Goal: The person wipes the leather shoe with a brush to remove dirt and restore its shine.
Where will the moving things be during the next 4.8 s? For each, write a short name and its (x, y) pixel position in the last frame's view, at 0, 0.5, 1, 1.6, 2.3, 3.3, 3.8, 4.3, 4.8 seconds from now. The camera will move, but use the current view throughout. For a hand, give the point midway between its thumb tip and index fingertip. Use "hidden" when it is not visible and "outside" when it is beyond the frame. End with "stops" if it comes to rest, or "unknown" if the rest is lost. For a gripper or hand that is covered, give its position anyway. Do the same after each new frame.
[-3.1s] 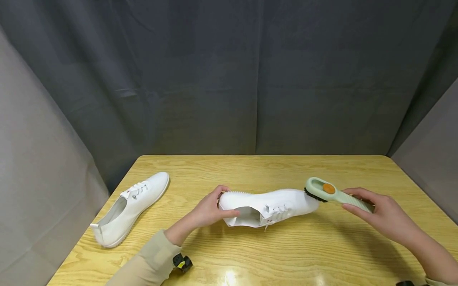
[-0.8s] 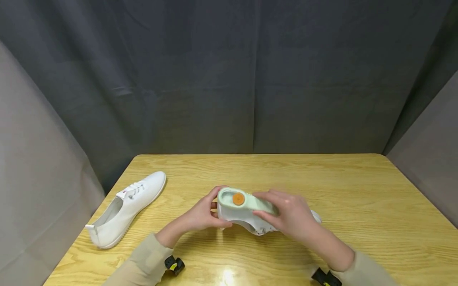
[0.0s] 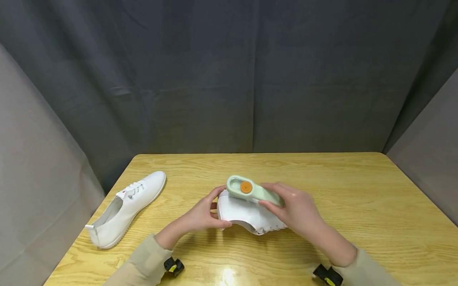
pale green shoe brush with orange button: (254, 191) (253, 210) (262, 204) (275, 191) (267, 201) (273, 203) (267, 229) (287, 193) (276, 227)
right hand: (266, 195) (265, 208) (274, 206) (284, 193) (278, 204) (284, 204) (279, 226) (296, 197) (287, 225)

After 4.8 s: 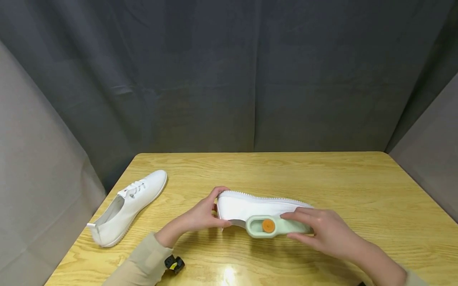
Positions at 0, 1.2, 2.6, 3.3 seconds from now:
pale green shoe brush with orange button: (278, 226) (315, 202) (309, 222) (362, 219)
right hand: (289, 224) (324, 205) (319, 223) (367, 220)

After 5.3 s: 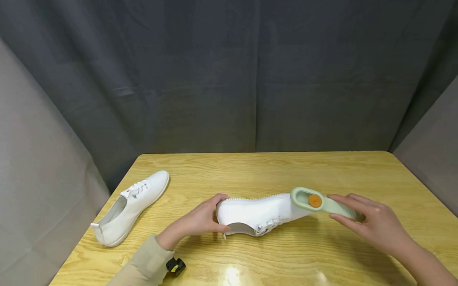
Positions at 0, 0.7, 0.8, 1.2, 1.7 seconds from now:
white leather shoe: (267, 214) (266, 203) (266, 203) (267, 199) (265, 194)
left hand: (237, 211) (241, 202) (242, 202) (242, 202) (240, 190)

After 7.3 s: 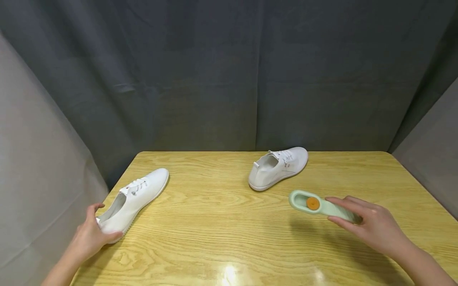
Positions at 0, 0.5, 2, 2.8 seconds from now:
white leather shoe: (134, 204) (143, 199) (147, 182) (185, 167)
left hand: (123, 216) (132, 210) (135, 193) (165, 180)
right hand: (330, 210) (331, 210) (334, 208) (338, 205)

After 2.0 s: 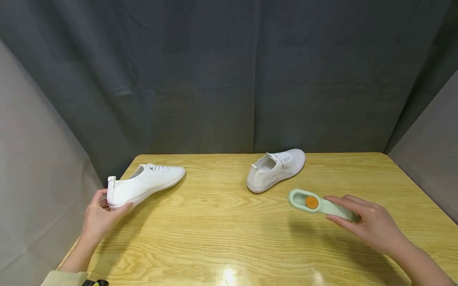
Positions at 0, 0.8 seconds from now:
white leather shoe: (145, 184) (183, 169)
left hand: (133, 196) (163, 182)

